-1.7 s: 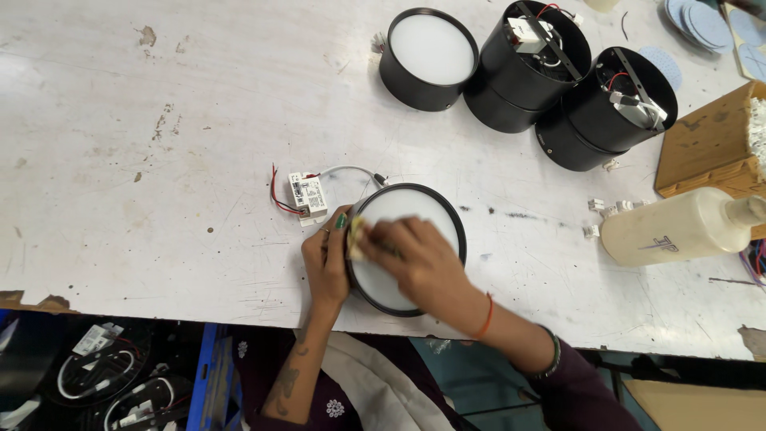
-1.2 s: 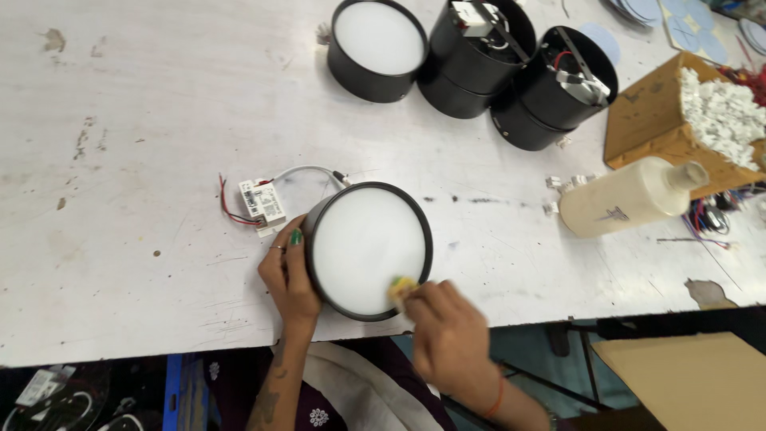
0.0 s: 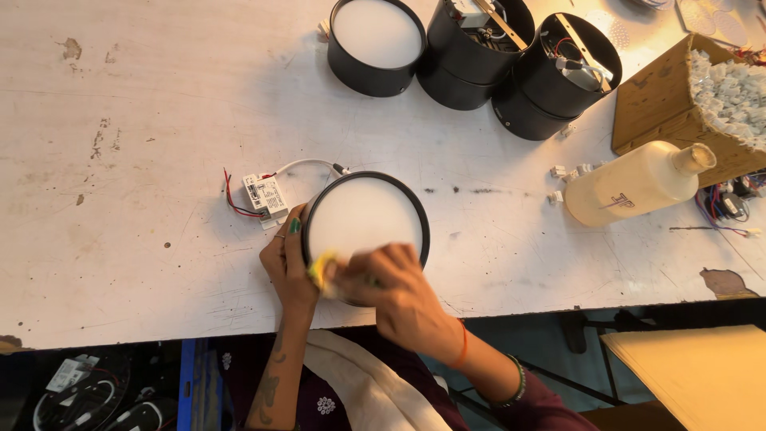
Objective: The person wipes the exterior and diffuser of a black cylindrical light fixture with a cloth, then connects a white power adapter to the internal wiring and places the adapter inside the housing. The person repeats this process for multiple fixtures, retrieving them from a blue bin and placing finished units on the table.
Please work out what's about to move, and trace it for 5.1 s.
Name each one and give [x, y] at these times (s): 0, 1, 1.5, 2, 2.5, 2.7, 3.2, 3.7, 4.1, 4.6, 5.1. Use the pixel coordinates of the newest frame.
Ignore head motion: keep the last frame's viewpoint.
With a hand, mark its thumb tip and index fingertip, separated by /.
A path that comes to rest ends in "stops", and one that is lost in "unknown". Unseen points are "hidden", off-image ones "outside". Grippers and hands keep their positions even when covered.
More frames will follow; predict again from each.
black round light fixture with white diffuser: [365, 235] [411, 246] [396, 253] [380, 260] [351, 261] [365, 248] [341, 254] [338, 261] [328, 275] [379, 243] [409, 193]
yellow-green patterned cloth: [324, 273] [452, 192] [414, 186] [402, 188] [373, 214] [342, 241] [404, 222] [308, 249] [387, 282] [437, 285] [466, 242]
left hand: [293, 223]/[303, 205] [397, 294]/[370, 211] [392, 300]/[357, 230] [381, 306]/[345, 246] [377, 294]/[315, 224] [364, 278]/[316, 237] [347, 294]/[262, 253] [345, 304]/[294, 259] [327, 317]/[270, 277] [373, 275]/[336, 248] [405, 234]/[383, 216]
right hand: [386, 294]/[337, 268] [470, 212]/[455, 186] [468, 206]/[402, 183] [442, 241]/[402, 204] [409, 293]/[379, 233] [359, 328]/[339, 261] [442, 215]/[390, 203] [318, 334]/[307, 265] [414, 240]/[371, 248] [424, 269]/[412, 260] [463, 241]/[468, 216]

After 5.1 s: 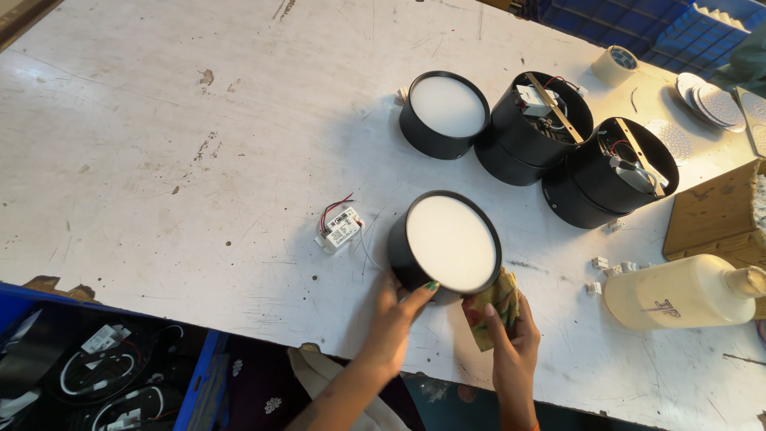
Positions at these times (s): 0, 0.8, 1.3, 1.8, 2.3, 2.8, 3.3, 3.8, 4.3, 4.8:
black round light fixture with white diffuser: [445, 245] [326, 194] stops
yellow-green patterned cloth: [491, 309] [470, 292] [397, 260] [410, 257] stops
white power adapter with wires: [341, 227] [339, 231] [273, 250] [332, 280] [337, 278] [328, 281] [319, 281] stops
left hand: [433, 284]/[415, 263] [322, 217]/[317, 218] [302, 258]/[297, 252] [367, 296]/[365, 290] [376, 303]/[371, 299] [375, 311]/[369, 307] [377, 309]/[374, 305] [382, 310]/[377, 308] [385, 318]/[382, 313] [373, 295]/[377, 287]
right hand: [488, 307]/[497, 285] [464, 290]/[477, 257] [393, 266]/[392, 220] [564, 293]/[581, 272] [461, 310]/[457, 300] [387, 333]/[387, 313] [392, 335]/[392, 315] [392, 339]/[394, 322] [395, 335]/[400, 321] [393, 329]/[398, 313]

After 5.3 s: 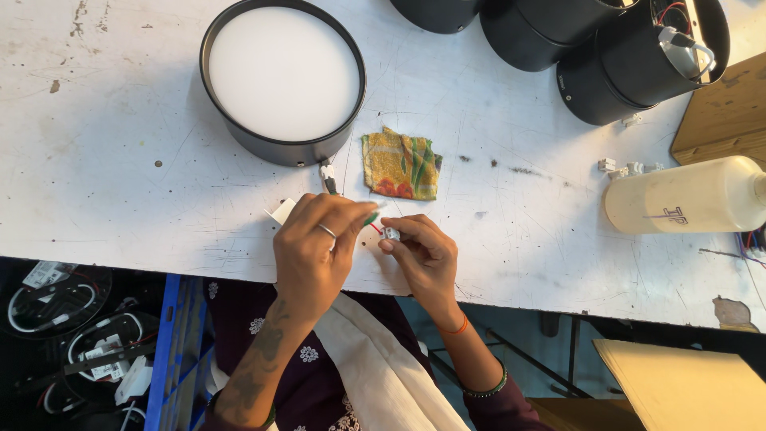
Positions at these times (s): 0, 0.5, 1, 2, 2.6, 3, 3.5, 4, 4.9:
black round light fixture with white diffuser: [283, 81] [283, 81] [283, 81] [283, 81] [283, 81] [283, 81] [283, 81] [296, 80] [314, 56]
white power adapter with wires: [286, 213] [284, 214] [284, 213] [283, 213] [293, 220] [295, 222] [313, 233] [424, 254] [453, 220]
small white wire connector: [391, 233] [392, 237] [390, 238] [390, 239] [395, 241] [394, 235] [399, 223] [465, 226] hidden
left hand: [362, 216]/[372, 200] [366, 229]/[370, 219] [364, 230]/[372, 220] [371, 233]/[371, 224] [381, 237]/[379, 230] [381, 235]/[379, 230] [319, 165]/[311, 126] [289, 161]/[332, 116] [351, 112]/[354, 42]
right hand: [385, 242]/[386, 221] [385, 243]/[387, 226] [382, 245]/[384, 228] [382, 247]/[384, 230] [387, 245]/[389, 235] [388, 240]/[389, 230] [402, 230]/[397, 220] [472, 226]/[457, 220] [506, 228]/[504, 213]

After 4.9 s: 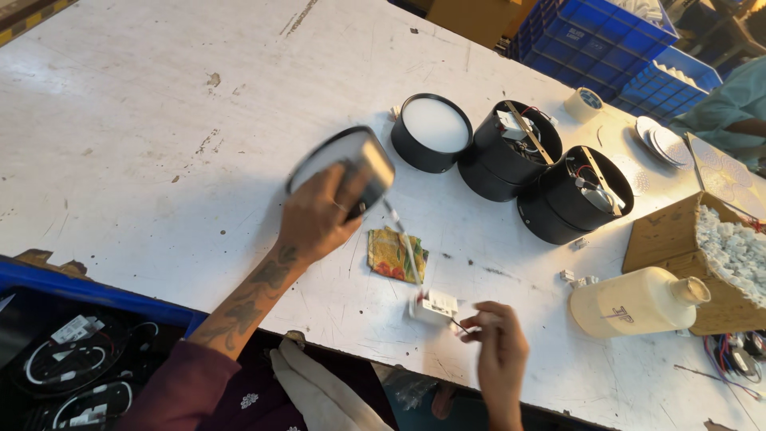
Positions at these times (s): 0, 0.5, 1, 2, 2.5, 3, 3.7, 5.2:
black round light fixture with white diffuser: [341, 174] [333, 230] [319, 253] [329, 243] [334, 244] stops
white power adapter with wires: [436, 308] [423, 268] [410, 267] [361, 213] [358, 222] [360, 222] [367, 227] [354, 219]
left hand: [360, 214]/[367, 168] [298, 237]/[265, 197] [279, 257]/[264, 218] [299, 249]/[287, 217] stops
right hand: [480, 316]/[479, 304] [403, 303]/[421, 264] [395, 284]/[417, 249] [342, 244]/[366, 197] [381, 244]/[339, 224] [371, 240]/[351, 207] [378, 246]/[364, 212] [351, 223]/[352, 195]

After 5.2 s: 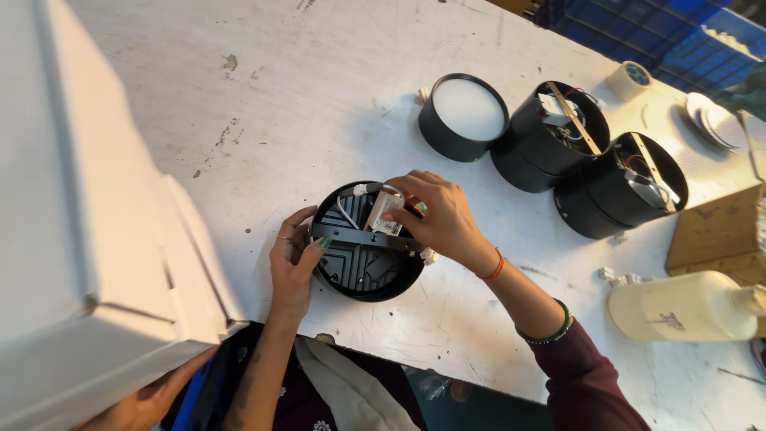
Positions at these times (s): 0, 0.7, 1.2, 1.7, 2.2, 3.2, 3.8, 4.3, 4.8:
white power adapter with wires: [385, 213] [377, 209] [389, 214] [393, 222] [393, 222] [394, 239] [396, 248] [395, 260] [392, 250]
left hand: [323, 243]/[316, 210] [323, 238]/[316, 208] [324, 235]/[317, 207] [324, 235]/[320, 208] [325, 231]/[320, 207] [331, 231]/[329, 206] [329, 228]/[328, 206] stops
right hand: [383, 218]/[383, 187] [383, 222]/[364, 190] [393, 223]/[381, 198] [399, 253]/[384, 214] [383, 248]/[384, 200] [409, 240]/[398, 221] [416, 265]/[403, 229] [410, 276]/[397, 240] [451, 246]/[436, 215]

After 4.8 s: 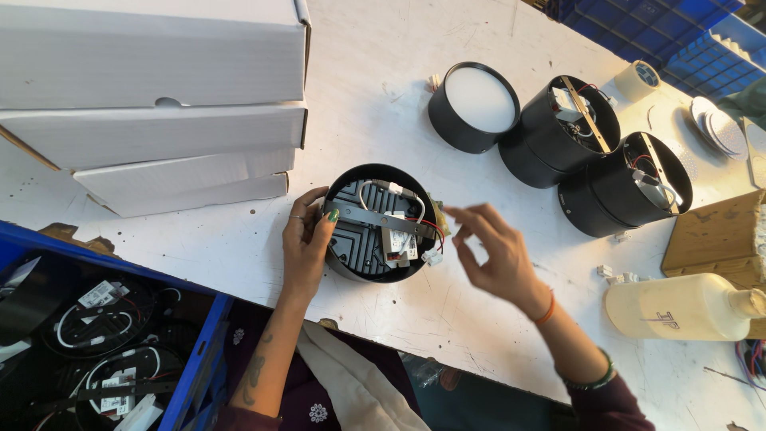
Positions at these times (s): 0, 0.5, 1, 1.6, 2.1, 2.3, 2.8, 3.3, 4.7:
small white wire connector: [432, 256] [425, 229] [382, 210] hidden hidden hidden [431, 235] [429, 243] [409, 248]
right hand: [457, 239]/[444, 209] [423, 231]/[429, 219] [401, 209]/[388, 197] [368, 254]/[359, 200] [384, 233]/[383, 214] [387, 239]/[390, 232] [439, 234]/[437, 224] [432, 249]/[431, 245] [440, 261]/[421, 245]

